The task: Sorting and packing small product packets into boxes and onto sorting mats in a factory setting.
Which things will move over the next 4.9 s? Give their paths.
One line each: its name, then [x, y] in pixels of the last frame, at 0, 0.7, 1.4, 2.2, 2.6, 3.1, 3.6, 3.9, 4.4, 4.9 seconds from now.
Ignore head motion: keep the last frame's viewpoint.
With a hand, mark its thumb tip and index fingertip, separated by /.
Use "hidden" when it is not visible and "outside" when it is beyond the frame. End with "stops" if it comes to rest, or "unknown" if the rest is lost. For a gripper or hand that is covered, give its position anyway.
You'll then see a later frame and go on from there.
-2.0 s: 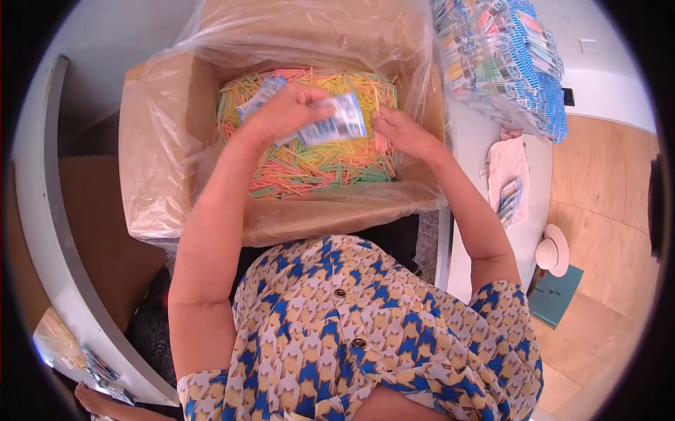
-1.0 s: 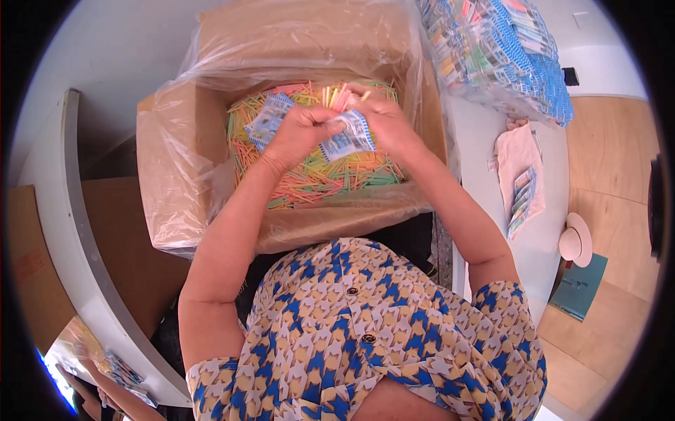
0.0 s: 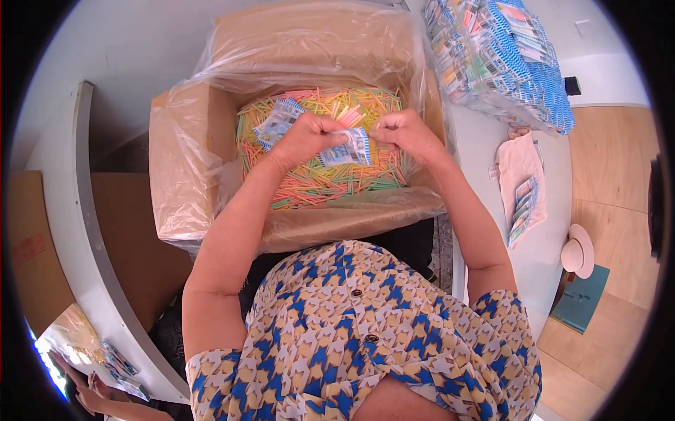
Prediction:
blue and white plastic packet: [346, 148] [359, 152] [353, 131] [358, 136] [352, 146] [425, 158] [495, 214] [491, 213] [494, 215] hidden
bunch of pink and yellow sticks: [349, 118] [350, 120] [398, 153] [375, 122] [367, 122] hidden hidden hidden hidden hidden
left hand: [344, 141]/[349, 137] [350, 147]/[352, 142] [344, 135]/[348, 130] [348, 136]/[352, 134] [346, 137]/[352, 137] [318, 142]/[323, 137] [431, 176]/[442, 161] [506, 187]/[511, 164] [511, 212]/[518, 187] [496, 225]/[511, 210]
right hand: [373, 135]/[374, 137] [336, 115]/[362, 113] [384, 144]/[393, 154] [367, 100]/[384, 108] [356, 115]/[369, 112] [436, 160]/[441, 144] [505, 217]/[510, 217] [497, 223]/[518, 223] [490, 223]/[523, 222] [490, 221]/[525, 222]

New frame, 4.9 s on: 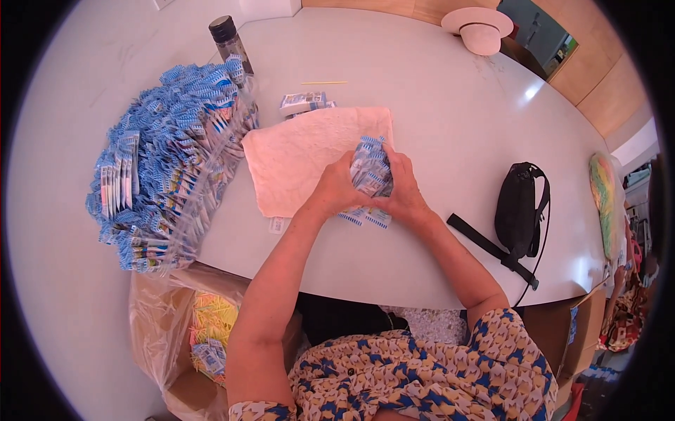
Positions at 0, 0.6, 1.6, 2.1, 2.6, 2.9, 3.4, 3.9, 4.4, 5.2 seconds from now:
stack of filled blue and white packets: [370, 174] [348, 166] [334, 178] [203, 180] [172, 80] [176, 81] [132, 129] [135, 138] [135, 148] [130, 149]
left hand: [370, 204]/[365, 163] [359, 196]/[343, 157] [344, 193]/[322, 162] [231, 218]/[184, 165] [134, 138]/[132, 123] [136, 134]/[140, 136] [102, 158]/[106, 164] [123, 139]/[119, 142] [117, 136]/[115, 123] [109, 182]/[100, 173]
right hand: [367, 202]/[386, 146] [362, 190]/[365, 151] [338, 208]/[331, 156] [199, 210]/[195, 173] [156, 77]/[167, 64] [161, 76]/[174, 65] [123, 132]/[139, 116] [124, 142]/[141, 130] [132, 144]/[138, 131] [119, 185]/[107, 174]

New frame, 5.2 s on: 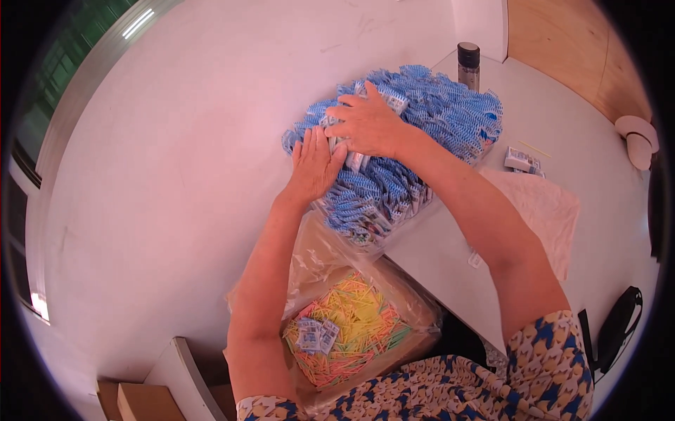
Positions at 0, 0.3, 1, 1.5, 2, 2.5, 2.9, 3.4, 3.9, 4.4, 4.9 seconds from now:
stack of filled blue and white packets: [367, 121] [351, 136] [361, 130] stops
left hand: [337, 139]/[317, 123] [332, 152]/[306, 134] [317, 331]/[298, 318] [301, 326]/[298, 321] outside [363, 408]/[362, 402] [341, 393]/[330, 386] [341, 393]/[341, 391] [340, 385]/[330, 379] stops
right hand: [345, 147]/[333, 129] [351, 166]/[329, 137] [377, 309]/[367, 305] [384, 338]/[375, 335] [382, 335]/[379, 328] [364, 344]/[366, 338] [395, 363]/[385, 349] [398, 358]/[396, 351] [387, 354]/[380, 343] [399, 352]/[397, 338] [395, 352]/[395, 335]

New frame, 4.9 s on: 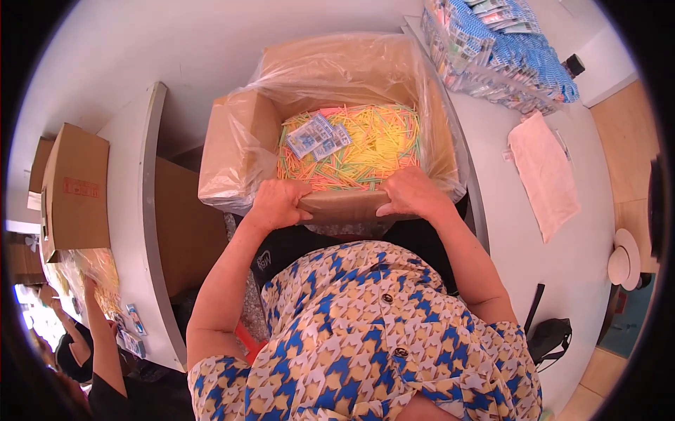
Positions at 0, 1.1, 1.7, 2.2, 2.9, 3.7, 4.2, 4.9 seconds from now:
plastic-lined cardboard box of colored sticks: [340, 139] [340, 134] [344, 143] [344, 157] stops
blue and white plastic packet: [309, 136] [309, 136] [309, 136] [309, 136] [312, 138] [343, 103] [350, 117] [356, 133]
left hand: [308, 216]/[304, 199] [312, 224]/[307, 212] [317, 230]/[319, 208] [304, 145]/[299, 128] [295, 133]/[298, 129] [337, 106]/[343, 111] [347, 116]/[353, 116] [349, 131]/[353, 136]
right hand: [384, 214]/[396, 197] [384, 220]/[394, 205] [388, 223]/[395, 210] [395, 225]/[396, 214] [369, 160]/[367, 147] [376, 130]/[381, 131] [393, 157]/[391, 156] [400, 139]/[400, 138]

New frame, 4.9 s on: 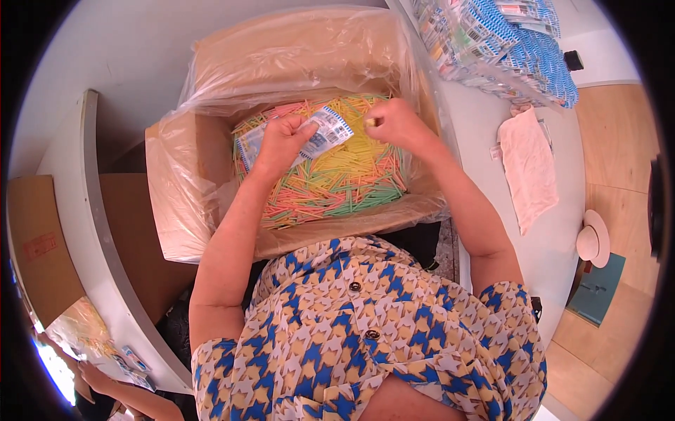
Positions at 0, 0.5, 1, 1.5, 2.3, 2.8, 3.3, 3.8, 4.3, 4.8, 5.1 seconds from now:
blue and white plastic packet: [324, 132] [344, 141] [345, 141] [356, 138] [536, 168] stops
bunch of yellow sticks: [371, 123] [385, 127] [367, 122] [360, 139] hidden hidden hidden hidden hidden hidden hidden
blue and white plastic packet: hidden hidden hidden hidden [272, 156] [301, 134] [326, 117] [330, 123] [329, 141] [341, 152] [344, 154]
bunch of yellow sticks: hidden hidden hidden hidden hidden hidden hidden hidden [382, 135] [366, 137] [360, 132]
left hand: [315, 128]/[320, 132] [331, 144]/[334, 137] [332, 145]/[336, 141] [338, 142]/[341, 143] [268, 146]/[262, 132] [294, 126]/[298, 123] [310, 118]/[312, 123] [314, 121]/[319, 121] [317, 138]/[319, 139] [331, 157]/[335, 150] [332, 162]/[336, 156]
right hand: [374, 130]/[374, 128] [395, 109]/[387, 107] [370, 118]/[368, 113] [371, 144]/[370, 117] [545, 153]/[555, 145] [325, 130]/[325, 118] [366, 148]/[368, 145] [365, 147]/[362, 145] [377, 128]/[376, 127] [365, 125]/[356, 125] [357, 124]/[352, 122]

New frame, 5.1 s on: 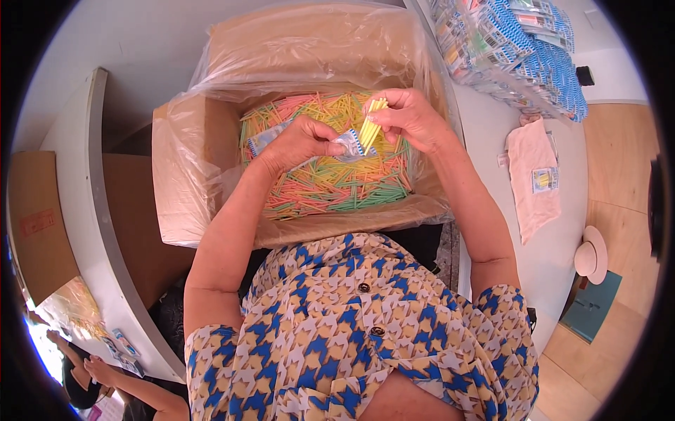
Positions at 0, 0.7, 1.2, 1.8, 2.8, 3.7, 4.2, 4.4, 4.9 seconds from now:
blue and white plastic packet: [352, 146] [356, 135] [359, 127] [536, 179] [540, 176] stops
bunch of yellow sticks: [372, 124] [368, 121] [359, 131] hidden hidden hidden hidden hidden hidden
blue and white plastic packet: hidden hidden hidden hidden [309, 114] [335, 131] [342, 143] [344, 146] [355, 176]
bunch of yellow sticks: hidden hidden hidden hidden hidden [383, 133] [380, 126] [376, 122] [366, 130]
left hand: [341, 153]/[345, 148] [345, 135]/[352, 133] [348, 129]/[355, 129] [280, 148]/[276, 114] [305, 97]/[312, 94] [328, 130]/[327, 137] [336, 145]/[338, 145] [338, 143]/[342, 144] [352, 164]/[360, 163]
right hand: [370, 116]/[365, 113] [379, 126]/[369, 107] [375, 120]/[366, 95] [544, 181]/[551, 171] [368, 148]/[366, 148] [384, 132]/[382, 129] [385, 118]/[379, 117] [381, 113]/[373, 111] [362, 134]/[361, 133]

